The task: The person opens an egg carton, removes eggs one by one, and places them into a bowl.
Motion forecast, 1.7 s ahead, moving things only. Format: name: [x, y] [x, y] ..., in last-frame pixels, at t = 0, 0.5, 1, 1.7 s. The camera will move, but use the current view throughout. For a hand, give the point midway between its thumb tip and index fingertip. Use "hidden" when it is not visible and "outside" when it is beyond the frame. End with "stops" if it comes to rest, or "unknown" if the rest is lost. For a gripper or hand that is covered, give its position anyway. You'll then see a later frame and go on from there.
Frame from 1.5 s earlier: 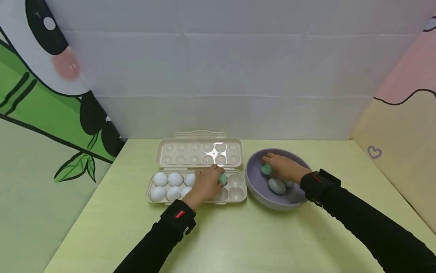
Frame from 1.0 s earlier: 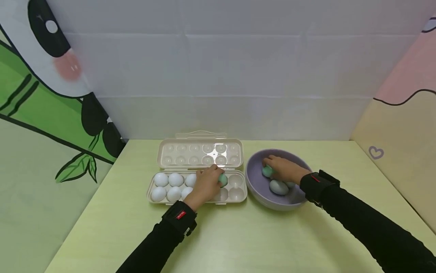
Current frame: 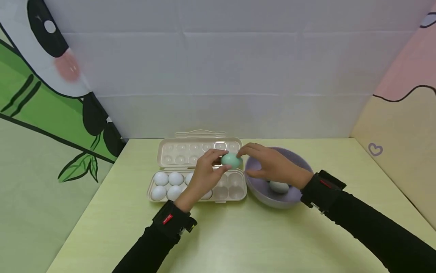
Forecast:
mint green egg: [231, 161] [236, 163] [246, 163] [262, 162]
left hand: [224, 160] [229, 162] [217, 169] [204, 191]
right hand: [236, 165] [228, 166] [239, 166] [256, 164]

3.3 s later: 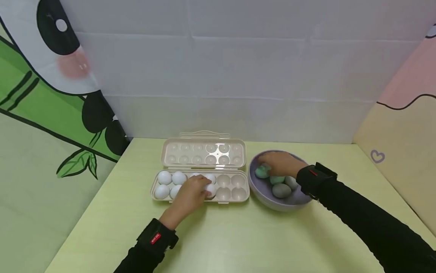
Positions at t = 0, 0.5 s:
white egg: [211, 190] [235, 166]
left hand: [205, 187] [226, 165]
right hand: [256, 168] [246, 158]

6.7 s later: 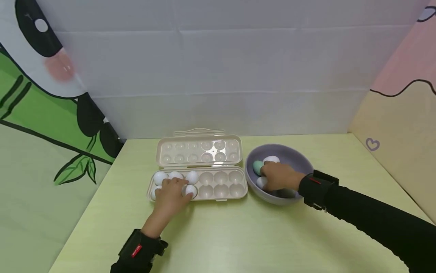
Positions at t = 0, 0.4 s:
right hand: [259, 183] [262, 168]

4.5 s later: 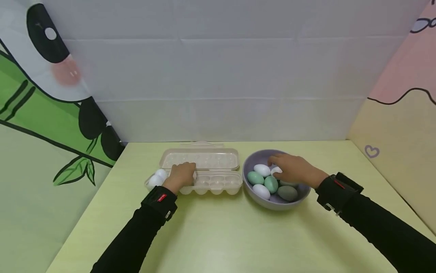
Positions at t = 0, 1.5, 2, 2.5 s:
white egg: [191, 175] [226, 171] [235, 163] [266, 161]
left hand: [186, 176] [218, 172] [211, 169] [170, 170]
right hand: [265, 171] [216, 175] [227, 166] [259, 161]

